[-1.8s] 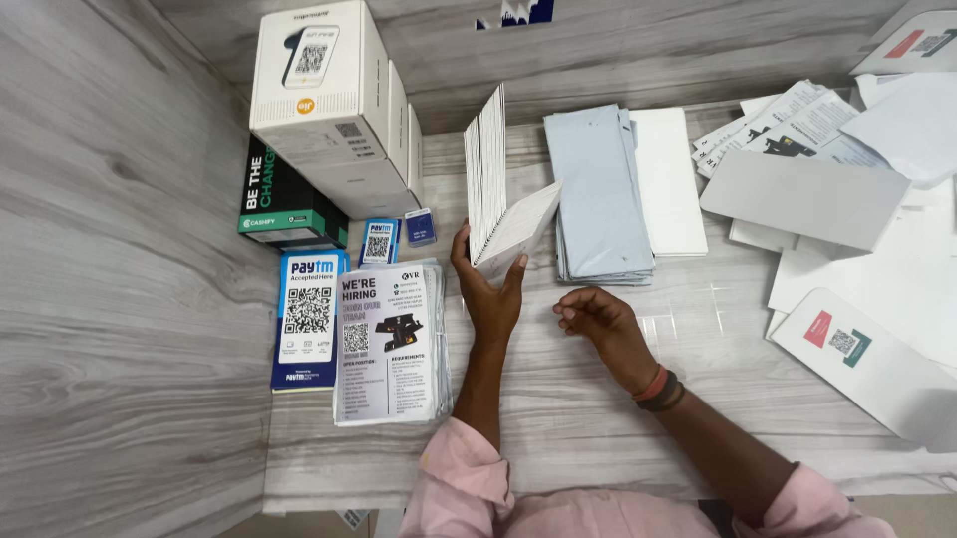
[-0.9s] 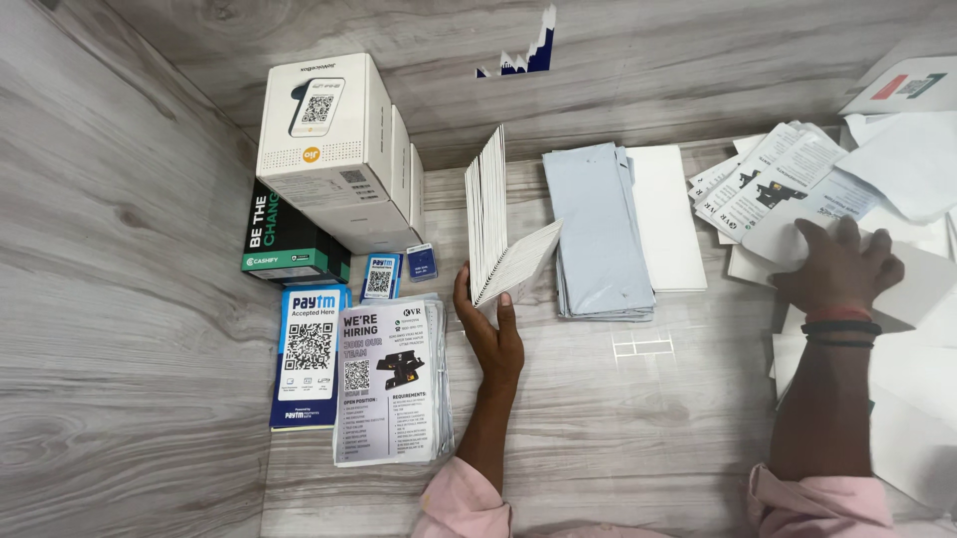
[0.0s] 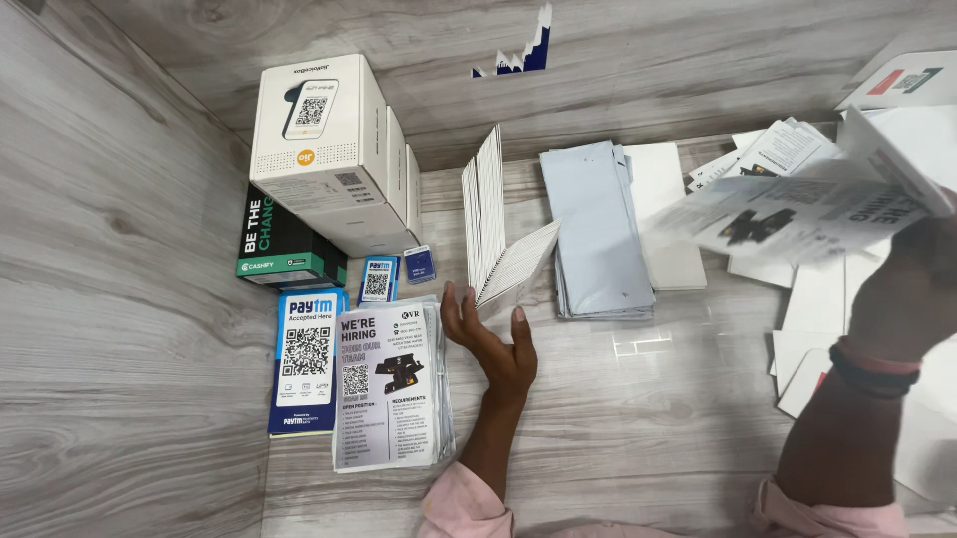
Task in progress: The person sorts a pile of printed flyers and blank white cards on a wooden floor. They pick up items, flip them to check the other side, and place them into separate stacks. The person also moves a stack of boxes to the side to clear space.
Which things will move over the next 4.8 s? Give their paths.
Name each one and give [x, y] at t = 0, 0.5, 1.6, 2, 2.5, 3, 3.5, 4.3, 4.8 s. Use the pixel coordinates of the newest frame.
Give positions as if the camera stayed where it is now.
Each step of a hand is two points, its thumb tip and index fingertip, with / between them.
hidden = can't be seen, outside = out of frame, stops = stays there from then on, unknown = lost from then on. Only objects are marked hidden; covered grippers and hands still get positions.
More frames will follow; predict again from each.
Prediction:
white L-shaped QR code stand: [905, 157] [708, 193] [670, 258] [576, 294] [435, 307] [470, 259] hidden hidden hidden
white L-shaped QR code stand: [815, 386] [815, 386] [815, 386] [815, 386] [815, 386] [815, 386] [815, 386] [785, 339] [780, 312]
single hiring flyer: [778, 220] [626, 234] [616, 222] stops
left hand: [516, 309]/[469, 290] [616, 365]/[565, 310] [608, 414]/[518, 329] [604, 379]/[516, 370] [501, 326]/[454, 349] [520, 314]/[463, 284] stops
right hand: [921, 212]/[914, 189] [731, 223]/[746, 197] [703, 248]/[715, 227] [605, 288]/[607, 250] [631, 295]/[650, 271] [707, 292]/[734, 269] [870, 328]/[897, 348] [724, 294]/[779, 261] [742, 338]/[810, 274]

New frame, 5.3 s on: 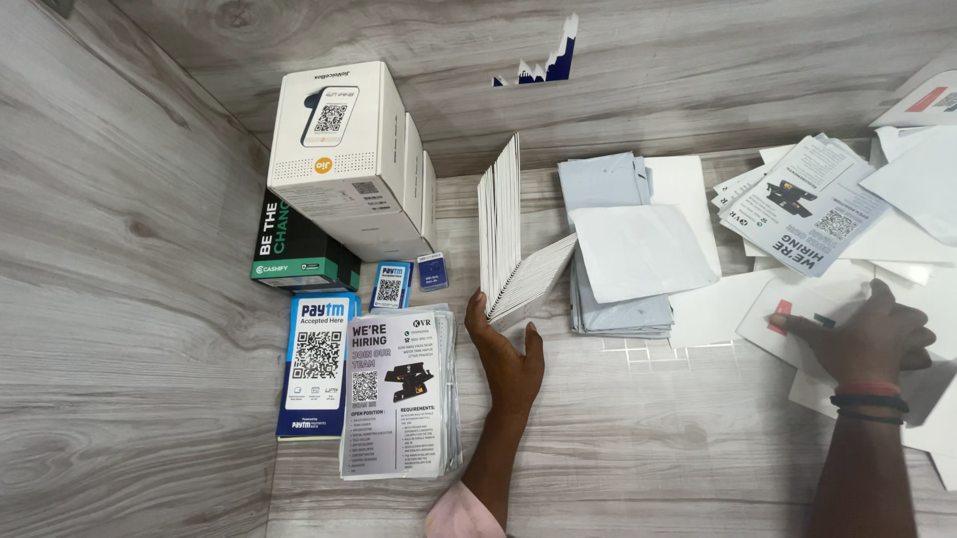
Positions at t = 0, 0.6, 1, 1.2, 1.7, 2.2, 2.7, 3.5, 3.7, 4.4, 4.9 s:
white L-shaped QR code stand: [819, 324] [858, 321] [872, 298] [863, 279] [879, 268] [869, 274] [786, 291] [629, 323] [604, 327] [475, 273] hidden
long blank white card: [725, 309] [746, 309] [759, 304] [767, 302] [789, 297] [792, 295] [802, 320] stops
left hand: [530, 325]/[480, 294] [528, 327]/[480, 296] [529, 326]/[479, 297] [529, 327]/[479, 296] [528, 327]/[480, 297] [529, 328]/[479, 298] [538, 328]/[485, 313] [622, 426]/[544, 324] [619, 405]/[537, 345] [535, 327]/[469, 309] [526, 330]/[474, 300]
right hand: [773, 322]/[876, 297] [839, 312]/[886, 315] [870, 292]/[874, 294] [908, 282]/[875, 284] [940, 283]/[910, 280] [934, 284]/[903, 276] outside/[922, 287] [685, 318]/[660, 303] [671, 323]/[646, 306] [673, 315]/[650, 310] [675, 308]/[670, 296]

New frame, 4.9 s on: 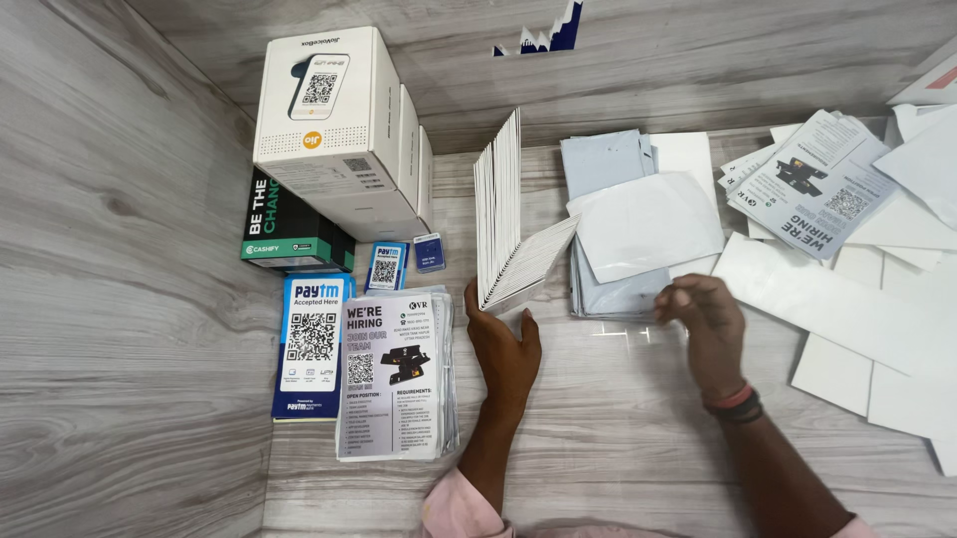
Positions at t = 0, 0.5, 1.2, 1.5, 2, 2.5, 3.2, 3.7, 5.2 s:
bunch of hiring flyers: [810, 184] [816, 183] [822, 170] [823, 170] [830, 171] [863, 172] [824, 176] [627, 301] [596, 315]
left hand: [527, 314]/[476, 281] [530, 314]/[479, 282] [531, 314]/[482, 283] [532, 313]/[481, 282] [532, 314]/[481, 282] [532, 314]/[476, 281] [579, 333]/[530, 314] [643, 385]/[574, 342] [558, 338]/[538, 314]
right hand: [682, 296]/[678, 283] [752, 250]/[839, 179] [750, 219]/[794, 202] [774, 217]/[800, 201] [787, 220]/[800, 212] [861, 202]/[852, 221] [924, 191]/[922, 148] [672, 304]/[655, 314] [633, 321]/[638, 285]

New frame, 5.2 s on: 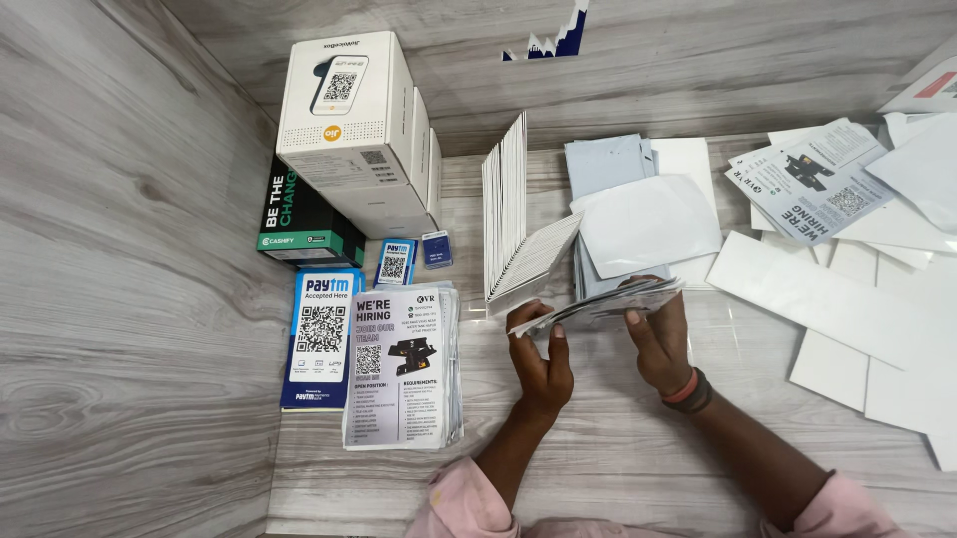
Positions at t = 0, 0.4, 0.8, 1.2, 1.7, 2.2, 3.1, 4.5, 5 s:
bunch of hiring flyers: [595, 305] [606, 313] [598, 312] [598, 303] [568, 306] [408, 348] [381, 371] [394, 359] [397, 360]
left hand: [558, 327]/[539, 304] [567, 338]/[555, 313] [553, 324]/[540, 305] [551, 324]/[526, 295] [516, 322]/[515, 303] [373, 375]/[370, 355] [346, 381]/[325, 361] [452, 362]/[409, 330] [461, 351]/[413, 325]
right hand: [631, 311]/[636, 276] [627, 323]/[633, 296] [610, 328]/[606, 308] [612, 321]/[612, 304] [594, 337]/[595, 302] [584, 345]/[582, 308] [580, 347]/[569, 340] stops

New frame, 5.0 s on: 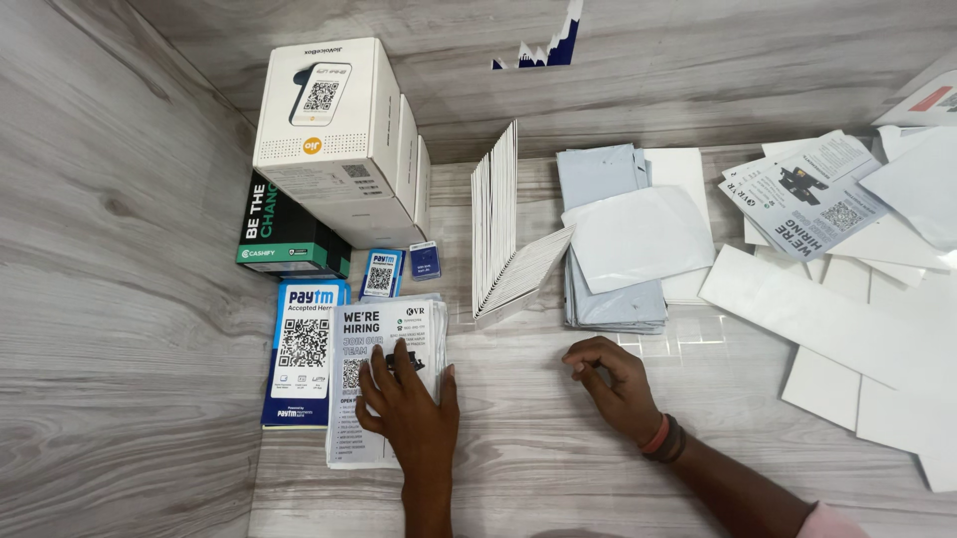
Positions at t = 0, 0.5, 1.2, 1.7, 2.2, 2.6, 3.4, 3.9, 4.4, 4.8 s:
single hiring flyer: [637, 239] [637, 239] [637, 239] [643, 235] [645, 235] [618, 301] [656, 269] [656, 276] [678, 284] [584, 267]
left hand: [450, 370]/[400, 345] [585, 378]/[569, 342] [613, 338]/[582, 297] [612, 311]/[587, 274] [610, 320]/[593, 286] [608, 332]/[556, 292] [596, 319]/[573, 281] [595, 324]/[568, 289] [623, 336]/[608, 304] [600, 337]/[595, 310]
right hand: [578, 365]/[568, 361] [625, 362]/[657, 307] [627, 316]/[664, 254] [614, 294]/[633, 250] [621, 293]/[621, 280] [650, 309]/[640, 309] [739, 249]/[714, 244] [740, 259]/[717, 248] [741, 265]/[723, 224] [671, 271]/[655, 251]

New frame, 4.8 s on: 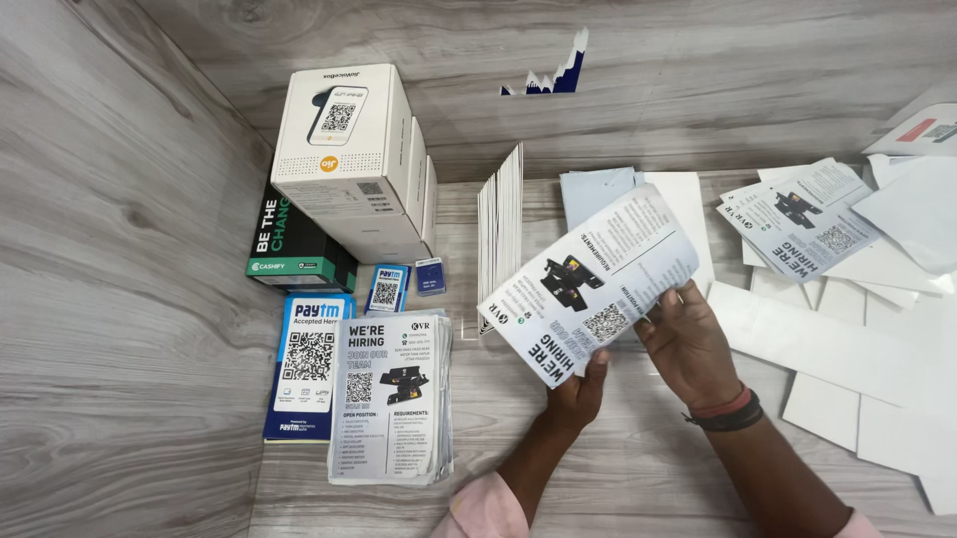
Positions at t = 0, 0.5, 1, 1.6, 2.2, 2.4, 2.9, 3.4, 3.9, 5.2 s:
single hiring flyer: [589, 285] [471, 342] [386, 397] [390, 401] [380, 404] [380, 402] [384, 399] stops
left hand: [603, 354]/[598, 328] [454, 369]/[451, 351] [336, 392]/[334, 379] [360, 381]/[328, 368] [432, 408]/[384, 375] [440, 407]/[380, 371] [447, 407]/[391, 369] [503, 386]/[453, 342] [609, 375]/[596, 330] [610, 320]/[614, 306]
right hand: [673, 291]/[658, 272] [583, 358]/[582, 352] [559, 380]/[556, 374] [556, 376]/[550, 369] [559, 379]/[552, 371] [560, 379]/[553, 371] [560, 380]/[554, 373] [588, 370]/[587, 367] [685, 300]/[689, 297] [734, 235]/[782, 221]

